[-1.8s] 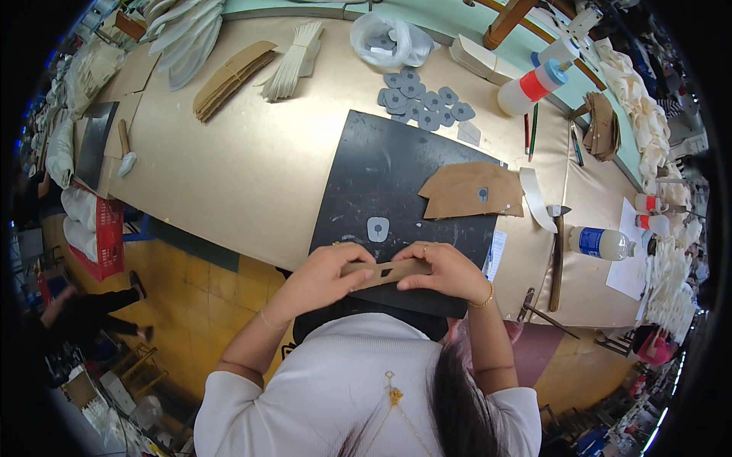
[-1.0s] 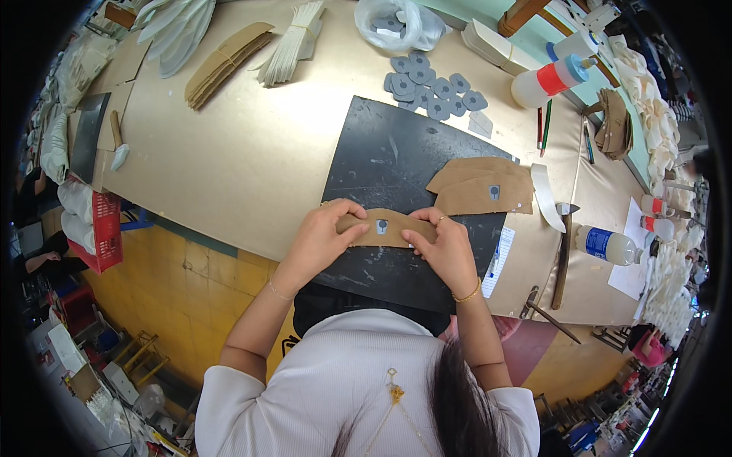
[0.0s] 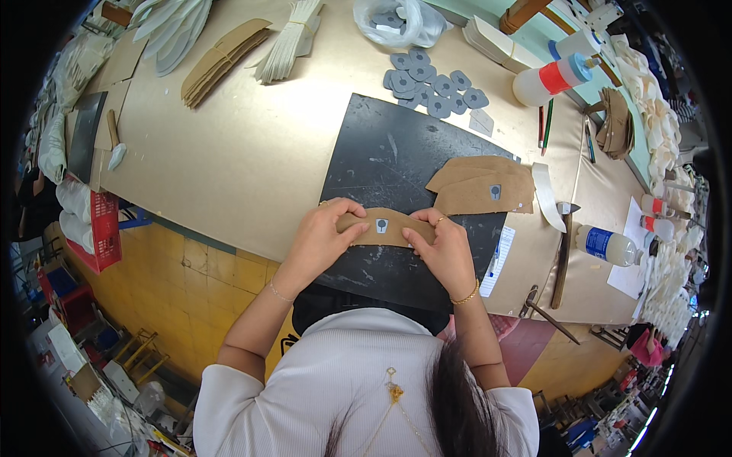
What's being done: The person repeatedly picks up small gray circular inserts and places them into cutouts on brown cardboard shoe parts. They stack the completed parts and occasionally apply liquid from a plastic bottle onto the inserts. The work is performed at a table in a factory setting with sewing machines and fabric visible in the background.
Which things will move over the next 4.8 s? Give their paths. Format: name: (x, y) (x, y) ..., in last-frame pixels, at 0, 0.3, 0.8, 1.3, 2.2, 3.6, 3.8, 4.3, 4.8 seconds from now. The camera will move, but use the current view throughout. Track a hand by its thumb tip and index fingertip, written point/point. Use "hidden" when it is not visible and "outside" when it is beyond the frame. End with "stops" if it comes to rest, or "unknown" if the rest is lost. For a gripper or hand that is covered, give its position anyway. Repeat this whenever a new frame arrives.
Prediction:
small gray insert: (381, 226) (381, 226) (380, 226) (378, 230) (387, 222) (493, 176) (495, 175) (501, 172) hidden
brown shoe part with cutout: (384, 227) (384, 227) (384, 227) (386, 227) (388, 211) (482, 173) (481, 171) (485, 167) (484, 177)
left hand: (365, 224)/(358, 217) (365, 223)/(357, 216) (363, 226)/(359, 217) (378, 254)/(378, 245) (380, 245)/(391, 226) (468, 240)/(494, 205) (492, 231)/(521, 198) (488, 227)/(517, 198) (493, 249)/(508, 200)
right hand: (406, 229)/(413, 220) (406, 229)/(413, 220) (404, 232)/(411, 218) (403, 237)/(391, 212) (410, 220)/(409, 197) (515, 156)/(510, 153) (523, 156)/(517, 159) (522, 169)/(518, 172) (529, 199)/(525, 184)

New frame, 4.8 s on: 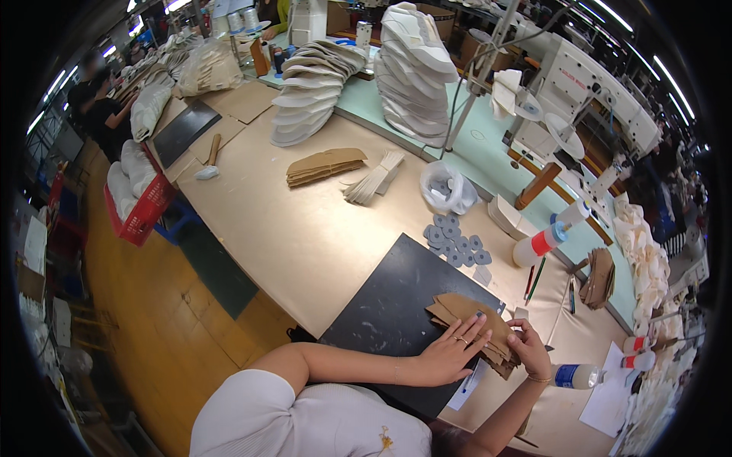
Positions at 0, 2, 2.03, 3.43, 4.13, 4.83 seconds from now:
stack of brown shoe parts: (474, 328) (429, 335) (429, 335) (430, 307) stops
plastic bottle with blue label: (575, 376) (575, 376) (575, 376) (581, 375) (548, 372) (543, 351)
brown shoe part with white patch: hidden (417, 345) (417, 345) (418, 329) (419, 337) (447, 323)
left hand: (470, 371)/(489, 331) (408, 331)/(421, 313) (409, 329)/(421, 312) (391, 348)/(384, 334) (401, 360)/(409, 342) (431, 347)/(448, 318)
right hand: (507, 334)/(507, 325) (610, 376)/(604, 380) (612, 377)/(606, 381) (595, 384)/(598, 357) (519, 370)/(560, 349) (506, 376)/(553, 308)

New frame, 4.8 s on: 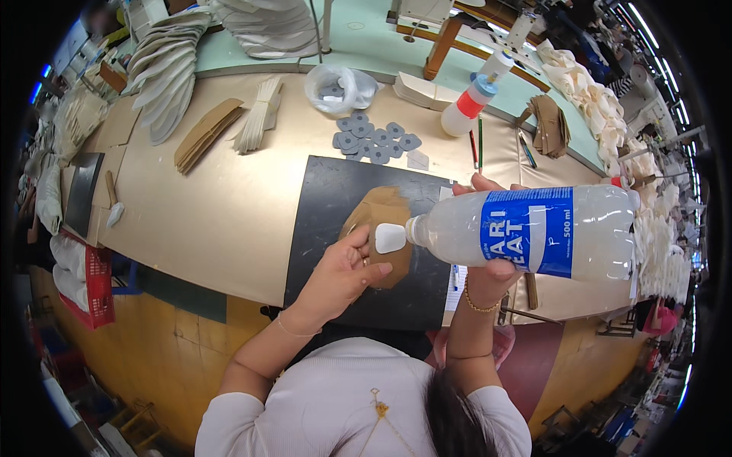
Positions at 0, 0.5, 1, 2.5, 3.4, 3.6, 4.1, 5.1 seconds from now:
plastic bottle with blue label: (524, 232) (494, 238) (488, 242) (542, 245) (508, 230) (516, 241) (504, 235) (480, 266)
brown shoe part with white patch: (390, 238) (388, 242) (389, 240) (379, 241) (189, 232) stops
brown shoe part with white patch: hidden hidden hidden hidden (374, 247) (374, 247) (375, 247) (382, 259)
left hand: (392, 267)/(396, 226) (400, 266)/(402, 224) (402, 268)/(403, 221) (368, 272)/(375, 221) (352, 269)/(343, 253) (368, 271)/(353, 255) (367, 270)/(349, 264) (391, 287)/(391, 247)
right hand: (490, 280)/(514, 173) (442, 280)/(487, 179) (428, 292)/(475, 187) (563, 307)/(563, 203) (548, 270)/(512, 192) (552, 278)/(517, 202) (547, 262)/(504, 200) (426, 309)/(475, 218)

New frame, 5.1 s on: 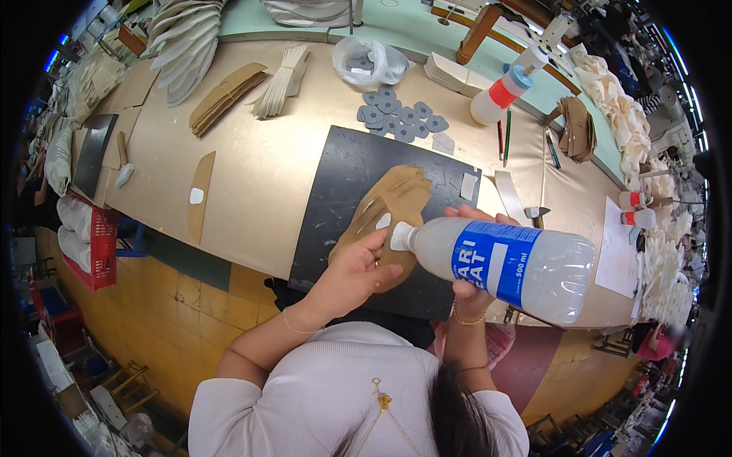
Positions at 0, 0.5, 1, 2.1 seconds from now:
plastic bottle with blue label: (501, 260) (504, 270) (504, 264) (528, 226)
brown shoe part with white patch: (400, 240) (404, 232) (403, 230) (219, 199)
left hand: (405, 271)/(409, 229) (407, 268)/(411, 224) (401, 267)/(409, 222) (210, 220)/(196, 199)
right hand: (441, 298)/(501, 209) (439, 313)/(507, 210) (440, 310)/(503, 211) (513, 251)/(529, 184)

